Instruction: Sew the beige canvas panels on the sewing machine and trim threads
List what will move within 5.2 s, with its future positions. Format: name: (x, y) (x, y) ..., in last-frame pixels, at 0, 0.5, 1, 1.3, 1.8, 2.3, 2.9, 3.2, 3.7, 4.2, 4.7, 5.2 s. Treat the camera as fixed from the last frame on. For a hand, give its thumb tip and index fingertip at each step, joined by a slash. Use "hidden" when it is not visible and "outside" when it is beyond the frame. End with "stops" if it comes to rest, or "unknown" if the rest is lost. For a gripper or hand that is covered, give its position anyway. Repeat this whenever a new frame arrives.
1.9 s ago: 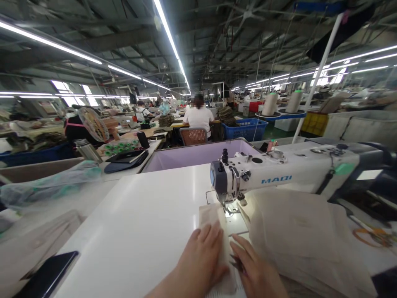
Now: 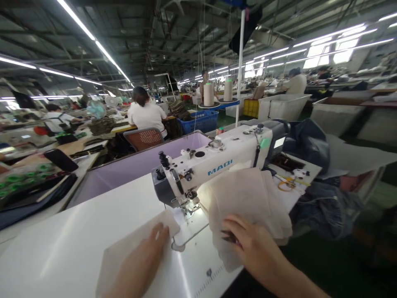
metal thread snips: (230, 237) (238, 213) outside (216, 294) (201, 246) (199, 249) (210, 251) (209, 247) (198, 251) (195, 250) (195, 246) (195, 246)
beige canvas panel: (245, 207) (238, 214) (189, 271) (172, 284) (163, 260) (165, 269) (166, 272) (167, 270) (164, 271) stops
left hand: (148, 248)/(165, 228) (181, 237)/(188, 223) outside/(177, 287) outside (137, 270)/(140, 284) (134, 280)/outside (133, 285)/outside (132, 285)/outside (136, 282)/(135, 295) (133, 284)/(133, 295) unknown
right hand: (239, 240)/(221, 228) (245, 219)/(232, 213) outside outside (194, 255)/(198, 221) (186, 273)/(185, 244) (200, 255)/(204, 256) (201, 256)/(206, 251) (200, 256)/(191, 259) (201, 254)/(189, 252) stops

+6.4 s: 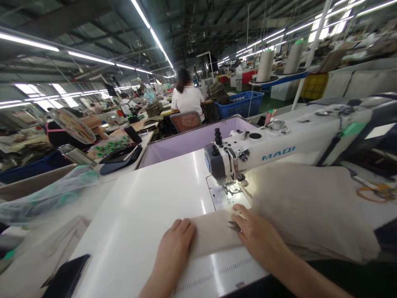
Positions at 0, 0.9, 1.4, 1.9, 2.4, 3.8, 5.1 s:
metal thread snips: (236, 226) (230, 221) (230, 220) (230, 217) (230, 215) (234, 223) (231, 227)
beige canvas panel: (212, 232) (220, 199) (220, 199) (222, 197) (219, 193) (202, 211) (206, 183)
left hand: (184, 232)/(192, 230) (219, 185)/(220, 182) (219, 185)/(219, 183) (219, 190)/(221, 191) (226, 213)/(234, 206) (225, 222)/(233, 213) (217, 198)/(219, 187)
right hand: (244, 228)/(233, 225) (240, 222)/(230, 212) (241, 221)/(232, 212) (240, 219)/(233, 214) (240, 216)/(231, 208) (243, 225)/(232, 212) (239, 228)/(230, 216)

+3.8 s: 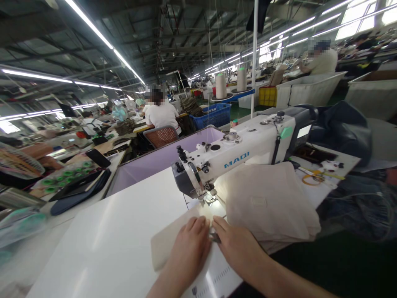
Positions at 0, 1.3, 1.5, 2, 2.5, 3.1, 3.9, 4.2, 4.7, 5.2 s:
metal thread snips: (215, 238) (212, 242) (213, 242) (213, 242) (213, 238) (211, 236) (212, 238) (214, 242) (209, 230) (209, 233)
beige canvas panel: (180, 233) (183, 201) (184, 200) (185, 204) (176, 236) (179, 237) (180, 235) (181, 232) (177, 221) (175, 217)
left hand: (205, 238)/(212, 227) (196, 214)/(197, 202) (198, 214)/(199, 202) (200, 212)/(199, 202) (199, 221)/(202, 217) (205, 218)/(206, 210) (206, 224)/(209, 215) (207, 240)/(215, 226) (201, 220)/(208, 213) (200, 215)/(205, 206)
right hand: (222, 236)/(212, 226) (220, 241)/(210, 231) (221, 241)/(210, 232) (220, 241)/(211, 232) (221, 237)/(209, 227) (222, 232)/(210, 224) (222, 233)/(212, 226) (225, 237)/(212, 226) (218, 227)/(209, 221) (221, 231)/(209, 220)

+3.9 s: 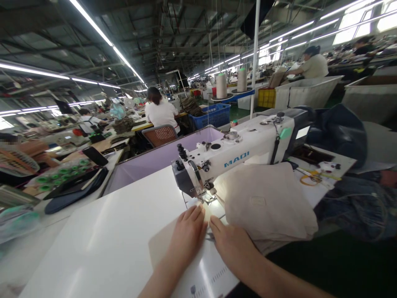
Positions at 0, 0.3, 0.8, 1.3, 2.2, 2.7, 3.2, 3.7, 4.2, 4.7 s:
metal thread snips: (210, 237) (213, 241) (207, 229) (208, 232) (207, 233) (212, 234) (220, 219) (216, 229) (214, 235) (213, 234)
beige canvas panel: (178, 234) (179, 231) (175, 220) (173, 215) (173, 215) (184, 212) (191, 231) (192, 230) (177, 236) (177, 232)
left hand: (204, 223)/(207, 214) (206, 239)/(213, 225) (200, 219)/(206, 212) (199, 214)/(204, 205) (198, 212)/(204, 205) (184, 220)/(198, 213) (173, 230)/(168, 236) (170, 233)/(169, 236) (207, 223)/(210, 211) (206, 220)/(208, 206)
right hand: (221, 232)/(211, 225) (223, 236)/(210, 225) (216, 226)/(207, 220) (219, 230)/(207, 219) (220, 232)/(207, 219) (221, 233)/(209, 227) (226, 223)/(211, 214) (225, 227)/(216, 230) (223, 233)/(215, 232) (223, 235)/(213, 231)

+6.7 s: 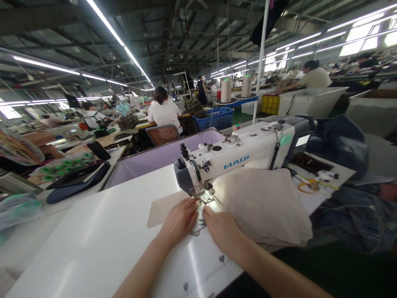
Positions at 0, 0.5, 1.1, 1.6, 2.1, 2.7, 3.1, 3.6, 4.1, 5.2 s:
metal thread snips: (202, 223) (203, 233) (206, 235) (209, 240) (209, 241) (203, 226) (206, 232) (246, 225) (240, 251) (219, 236)
beige canvas panel: (172, 209) (171, 208) (200, 257) (208, 253) (206, 247) (200, 234) (194, 216) (178, 190) (171, 172) (171, 172)
beige canvas panel: (262, 204) (262, 204) (262, 204) (262, 204) (262, 204) (262, 204) (262, 204) (262, 205) (248, 209) (187, 233)
left hand: (197, 212)/(202, 207) (196, 212)/(201, 205) (196, 223)/(205, 218) (201, 231)/(210, 223) (201, 229)/(207, 222) (197, 215)/(199, 215) (201, 233)/(203, 216) (185, 209)/(186, 197) (213, 235)/(222, 213) (163, 239)/(161, 253)
right hand: (212, 221)/(205, 221) (215, 231)/(204, 220) (216, 232)/(205, 222) (222, 238)/(209, 227) (222, 239)/(209, 229) (214, 226)/(206, 223) (217, 231)/(206, 224) (247, 229)/(241, 220) (246, 251)/(235, 253) (213, 237)/(215, 233)

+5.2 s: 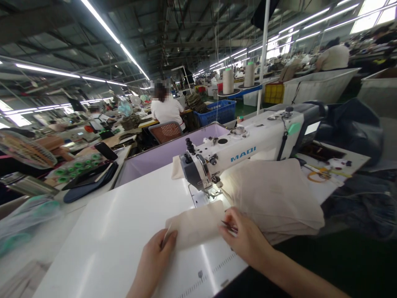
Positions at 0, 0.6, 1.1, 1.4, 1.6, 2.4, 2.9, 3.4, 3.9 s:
metal thread snips: (229, 227) (219, 222) (219, 222) (219, 220) (219, 220) (220, 226) (221, 225) (219, 228) (215, 228)
beige canvas panel: (197, 225) (195, 227) (194, 229) (194, 229) (194, 229) (197, 231) (198, 231) (202, 213) (204, 208)
left hand: (175, 231)/(174, 244) (174, 230)/(173, 242) (176, 232)/(173, 243) (176, 231)/(173, 243) (175, 230)/(173, 243) (171, 228)/(167, 240) (171, 230)/(170, 238) (196, 210)/(194, 201) (201, 194)/(201, 188)
right hand: (223, 227)/(224, 224) (223, 226)/(215, 224) (222, 225)/(217, 226) (223, 225)/(218, 227) (223, 223)/(218, 227) (228, 226)/(221, 229) (228, 225)/(221, 228) (228, 225)/(220, 225) (227, 225)/(215, 219)

